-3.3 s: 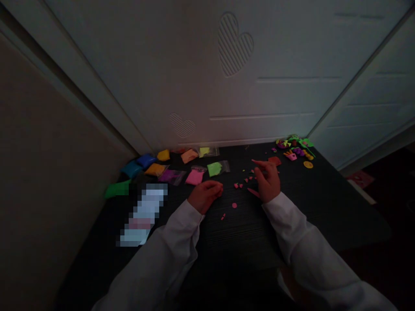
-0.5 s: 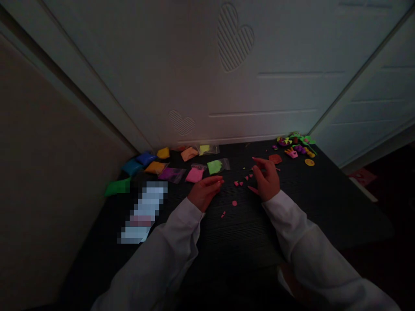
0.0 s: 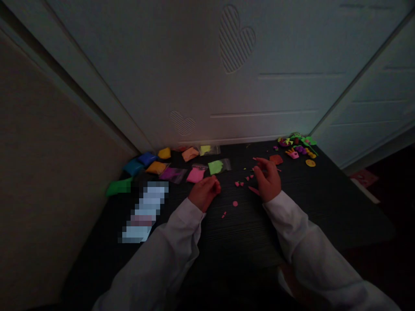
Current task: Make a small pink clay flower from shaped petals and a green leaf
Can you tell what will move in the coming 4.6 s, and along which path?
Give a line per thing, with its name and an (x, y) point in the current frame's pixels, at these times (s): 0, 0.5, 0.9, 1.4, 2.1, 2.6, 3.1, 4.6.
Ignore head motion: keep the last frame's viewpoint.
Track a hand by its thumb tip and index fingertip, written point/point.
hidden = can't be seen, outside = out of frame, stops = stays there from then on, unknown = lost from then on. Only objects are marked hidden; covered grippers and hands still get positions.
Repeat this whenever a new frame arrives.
small pink clay petal piece: (217, 181) (220, 180) (218, 181) (223, 179) (216, 180) (217, 180) (225, 188) (238, 186)
left hand: (217, 178)/(217, 183) (219, 181)/(219, 181) (219, 182)/(218, 183) (222, 184)/(223, 179) (216, 179)/(216, 184) (214, 179)/(216, 180) (225, 188)/(223, 190) (213, 177)/(216, 181)
right hand: (257, 168)/(257, 159) (256, 168)/(257, 159) (256, 168)/(256, 159) (256, 169)/(255, 159) (256, 169)/(255, 159) (256, 169)/(255, 159) (230, 197)/(225, 185) (238, 189)/(238, 185)

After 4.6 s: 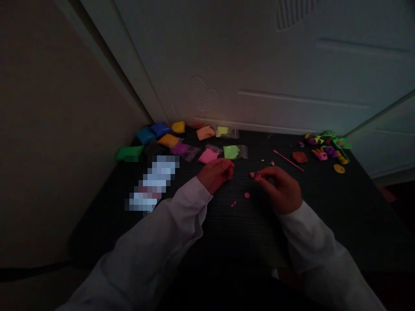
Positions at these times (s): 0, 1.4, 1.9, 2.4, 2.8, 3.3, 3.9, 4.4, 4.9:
small pink clay petal piece: (256, 177) hidden hidden (236, 187) (238, 189) hidden hidden hidden hidden
right hand: (256, 180)/(257, 176) (245, 196)/(240, 190) (242, 198)/(236, 190) (247, 195)/(239, 187) (245, 196)/(238, 189) (242, 198)/(236, 189) stops

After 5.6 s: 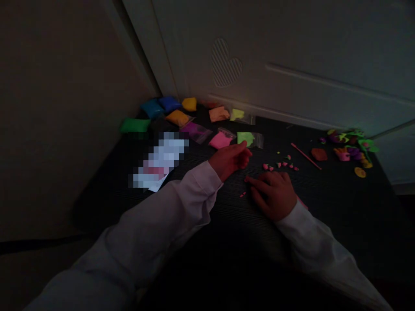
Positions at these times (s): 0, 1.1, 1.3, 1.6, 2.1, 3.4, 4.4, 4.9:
small pink clay petal piece: (246, 179) (246, 180) (246, 180) (246, 180) (246, 180) hidden (265, 175) (263, 168)
left hand: (245, 141)/(250, 155) (246, 141)/(250, 155) (246, 141)/(250, 154) (246, 140)/(250, 155) (246, 140)/(250, 155) (246, 140)/(250, 155) (259, 162)/(262, 162) (262, 171)/(268, 173)
right hand: (254, 190)/(247, 179) (255, 189)/(248, 179) (253, 190)/(246, 180) (254, 189)/(248, 178) (253, 189)/(248, 179) (252, 190)/(246, 181) (266, 177)/(266, 174) (266, 175)/(268, 166)

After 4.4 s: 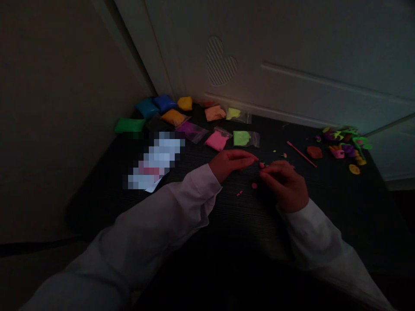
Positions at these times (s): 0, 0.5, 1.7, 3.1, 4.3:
small pink clay petal piece: (261, 174) (259, 166) (260, 168) (261, 165) (260, 169)
left hand: (254, 161)/(258, 161) (257, 170)/(264, 171) (258, 168)/(260, 170) (257, 166)/(258, 166) (260, 172)/(259, 170)
right hand: (262, 176)/(262, 173) (262, 174)/(263, 165) (263, 172)/(264, 171) (266, 174)/(266, 165) (263, 173)/(263, 171)

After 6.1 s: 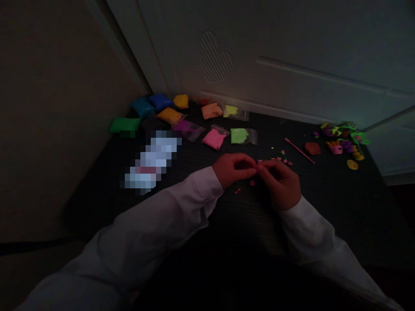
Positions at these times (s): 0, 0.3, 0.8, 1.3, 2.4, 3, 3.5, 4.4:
left hand: (257, 172)/(257, 168) (257, 172)/(256, 170) (257, 173)/(257, 169) (257, 168)/(255, 168) (258, 168)/(256, 166) (258, 168)/(257, 165) (255, 163)/(255, 163) (256, 166)/(256, 165)

